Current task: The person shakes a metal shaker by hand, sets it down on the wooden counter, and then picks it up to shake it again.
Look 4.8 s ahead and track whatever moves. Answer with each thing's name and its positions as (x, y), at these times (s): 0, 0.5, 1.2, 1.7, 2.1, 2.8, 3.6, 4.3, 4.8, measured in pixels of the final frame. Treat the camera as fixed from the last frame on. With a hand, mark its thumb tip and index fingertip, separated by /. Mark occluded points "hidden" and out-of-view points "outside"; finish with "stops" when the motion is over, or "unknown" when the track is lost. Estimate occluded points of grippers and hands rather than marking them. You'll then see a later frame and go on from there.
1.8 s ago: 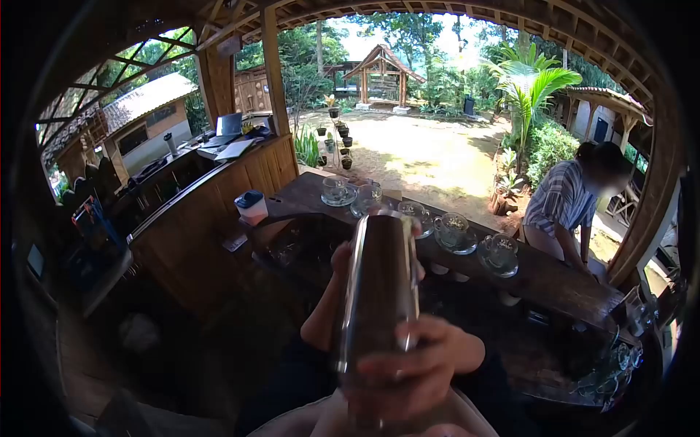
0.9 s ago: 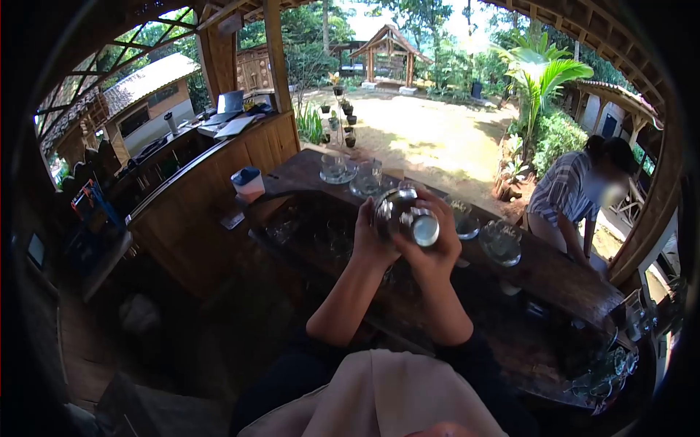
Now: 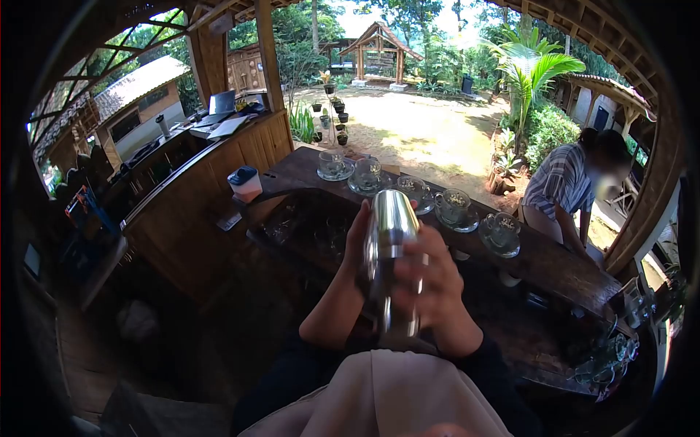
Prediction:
stainless steel cocktail shaker: (394, 257) (381, 272) (386, 225) (386, 230) (361, 265) (369, 239) (354, 331) (388, 236) (379, 248)
left hand: (359, 203)/(390, 197) (347, 208)/(387, 208) (365, 229)/(387, 223) (361, 226)/(386, 219) (332, 207)/(373, 206) (351, 216)/(377, 214) (395, 402)/(303, 405) (401, 260)/(374, 216) (403, 286)/(367, 257)
right hand: (388, 307)/(391, 298) (379, 314)/(376, 331) (377, 253)/(388, 219) (372, 253)/(384, 219) (361, 315)/(357, 310) (365, 283)/(366, 239) (407, 247)/(361, 224) (373, 232)/(360, 225) (404, 214)/(388, 201)

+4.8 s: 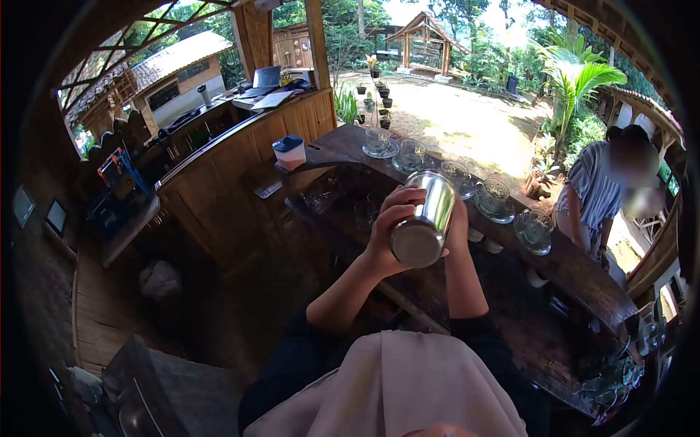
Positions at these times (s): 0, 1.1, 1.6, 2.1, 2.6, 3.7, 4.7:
stainless steel cocktail shaker: (422, 219) (384, 220) (395, 226) (402, 219) (412, 238) (384, 307) (362, 271)
left hand: (443, 256)/(415, 218) (417, 245)/(360, 198) (430, 273)/(356, 240) (438, 254)/(370, 208) (452, 269)/(379, 249) (434, 350)/(350, 378) (390, 350)/(294, 367)
right hand: (448, 191)/(433, 177) (432, 198)/(407, 179) (442, 210)/(427, 157) (433, 189)/(403, 163) (454, 212)/(401, 180) (435, 321)/(401, 206) (410, 263)/(395, 181)

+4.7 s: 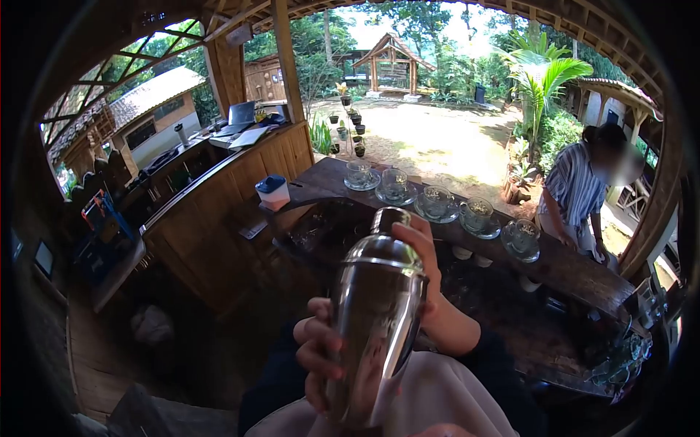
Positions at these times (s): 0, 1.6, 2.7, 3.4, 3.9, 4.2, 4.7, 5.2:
stainless steel cocktail shaker: (375, 317) (416, 247) (443, 247) (462, 321) (439, 308) (423, 228) (411, 218) (439, 236)
left hand: (411, 383)/(324, 413) (410, 276)/(395, 248) (466, 279)/(440, 236) (476, 363)/(445, 381) (459, 350)/(425, 365) (449, 254)/(418, 214) (445, 244)/(402, 199) (458, 266)/(431, 231)
right hand: (417, 303)/(393, 226) (429, 236)/(396, 225) (463, 218)/(424, 224) (497, 301)/(458, 228) (472, 254)/(432, 218) (451, 211)/(423, 214) (446, 212)/(425, 213) (472, 222)/(437, 203)

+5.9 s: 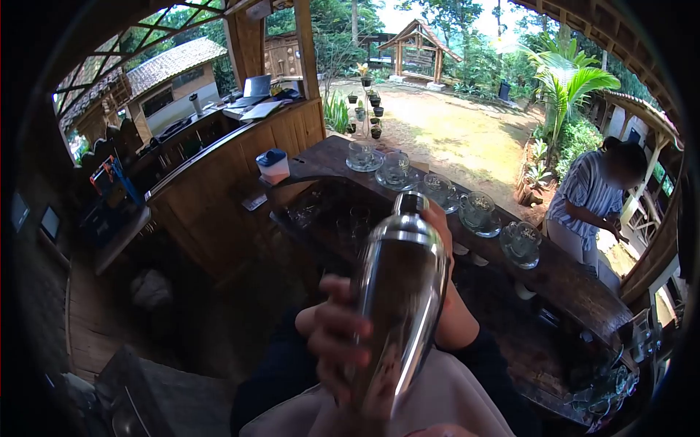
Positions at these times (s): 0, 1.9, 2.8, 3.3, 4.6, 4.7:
stainless steel cocktail shaker: (396, 306) (381, 247) (407, 224) (483, 236) hidden hidden
left hand: (404, 358)/(361, 363) (376, 196)/(403, 211) (387, 228)/(409, 230) (455, 225)/(477, 238) unknown
right hand: (430, 286)/(414, 206) (368, 292)/(365, 270) (402, 233)/(416, 205) (484, 257)/(505, 218) unknown

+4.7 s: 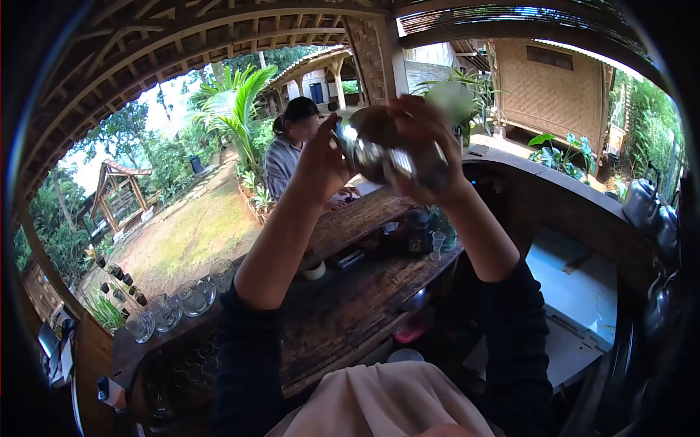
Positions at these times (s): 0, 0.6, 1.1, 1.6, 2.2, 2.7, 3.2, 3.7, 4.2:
stainless steel cocktail shaker: (388, 147) (414, 151) (417, 146) (420, 147) (443, 176) (408, 180) (362, 207) (270, 288) (208, 320)
left hand: (333, 124)/(353, 117) (367, 142)/(383, 143) (385, 133)/(402, 134) (381, 139)/(402, 138) (402, 122)/(418, 121) (374, 126)/(388, 115) (333, 143)/(351, 142) (234, 252)/(257, 221) (179, 306)/(185, 278)
right hand: (393, 170)/(404, 138) (414, 170)/(425, 131) (430, 160)/(436, 131) (432, 160)/(435, 132) (449, 201)/(450, 182) (406, 202)/(408, 163) (349, 214)/(342, 163) (300, 336)/(283, 345) (242, 361)/(225, 368)

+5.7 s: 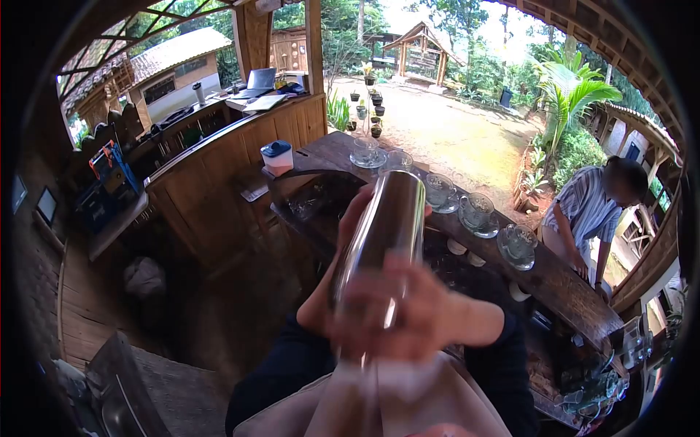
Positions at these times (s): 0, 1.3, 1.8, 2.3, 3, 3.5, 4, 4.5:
stainless steel cocktail shaker: (380, 257) (465, 211) (569, 226) (667, 281) hidden hidden hidden hidden
left hand: (340, 200)/(371, 181) (452, 180)/(472, 184) (559, 203)/(573, 214) (647, 237)/(648, 248) unknown
right hand: (372, 324)/(355, 326) (465, 253)/(470, 227) (564, 252)/(593, 225) unknown

